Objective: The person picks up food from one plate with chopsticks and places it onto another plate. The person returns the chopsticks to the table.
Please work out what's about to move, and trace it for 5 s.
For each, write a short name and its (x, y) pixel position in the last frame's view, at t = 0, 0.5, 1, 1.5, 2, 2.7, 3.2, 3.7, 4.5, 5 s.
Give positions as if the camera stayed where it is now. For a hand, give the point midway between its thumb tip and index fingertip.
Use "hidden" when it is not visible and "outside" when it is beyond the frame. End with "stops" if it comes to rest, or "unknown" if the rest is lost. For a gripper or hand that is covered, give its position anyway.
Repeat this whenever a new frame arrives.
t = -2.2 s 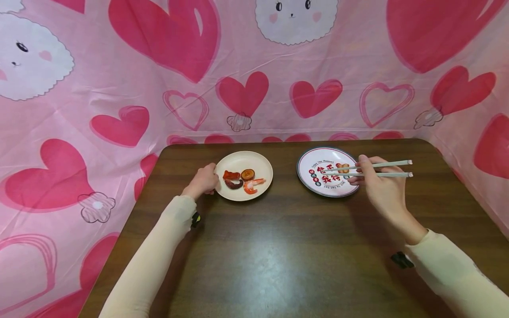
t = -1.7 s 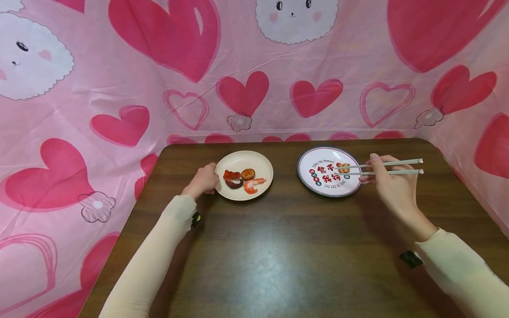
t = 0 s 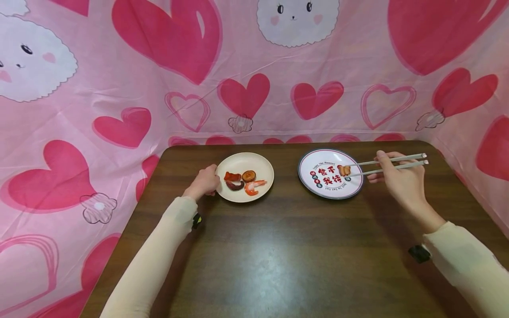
pale green chopsticks: (387, 166) (386, 164) (387, 162) (391, 163) (392, 165) (394, 168) stops
right hand: (380, 154) (379, 152) (379, 150) (385, 152) (388, 154) (390, 156) (390, 157) (392, 157) (393, 154) (393, 152)

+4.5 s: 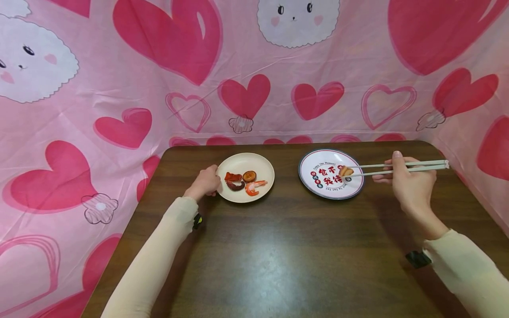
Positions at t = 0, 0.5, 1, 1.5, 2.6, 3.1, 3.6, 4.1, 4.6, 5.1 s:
pale green chopsticks: (398, 169) (397, 167) (395, 166) (391, 166) (379, 164) (373, 164) (368, 163) (362, 161) (353, 160) (343, 158)
piece of pork belly: (346, 172) (345, 170) (341, 169) (336, 168) (325, 168) (319, 168) (315, 167) (309, 165) (304, 165) (296, 164)
right hand: (393, 155) (393, 153) (391, 152) (386, 151) (372, 151) (367, 151) (362, 150) (356, 148) (347, 147) (338, 145)

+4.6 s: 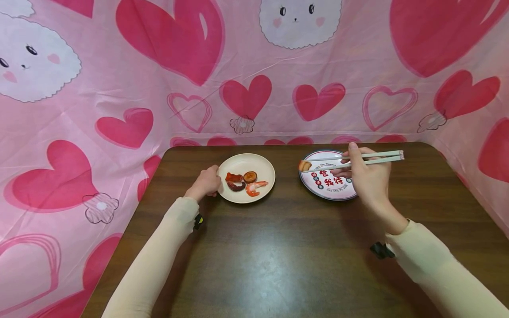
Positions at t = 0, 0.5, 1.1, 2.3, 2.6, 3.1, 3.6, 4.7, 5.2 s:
pale green chopsticks: (354, 161) (344, 159) (334, 156) (313, 154) (307, 153) (300, 155) (295, 156) (282, 155) (275, 155)
piece of pork belly: (305, 166) (298, 165) (290, 162) (274, 162) (270, 163) (266, 166) (263, 167) (253, 165) (247, 165)
right hand: (349, 148) (339, 147) (330, 143) (308, 142) (303, 141) (296, 144) (291, 145) (277, 143) (271, 145)

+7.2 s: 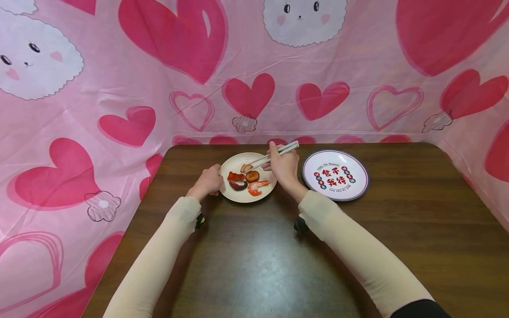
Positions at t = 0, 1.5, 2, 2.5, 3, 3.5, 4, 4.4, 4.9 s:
pale green chopsticks: (272, 156) (281, 153) (289, 154) (300, 156) (309, 162) (315, 166) (317, 169) stops
right hand: (269, 146) (277, 142) (284, 143) (295, 145) (303, 151) (310, 156) (311, 160) stops

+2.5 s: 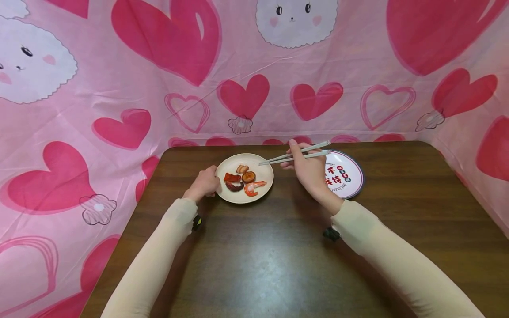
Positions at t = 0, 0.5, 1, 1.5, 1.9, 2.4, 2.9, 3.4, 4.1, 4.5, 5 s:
pale green chopsticks: (294, 156) (303, 162) (310, 166) (312, 169) (313, 170) (314, 171) (310, 173) (303, 182) (297, 196) (294, 204) (292, 211)
right hand: (290, 145) (298, 151) (304, 156) (306, 160) (306, 161) (305, 163) (300, 168) (290, 183) (282, 198) (284, 209) (289, 211)

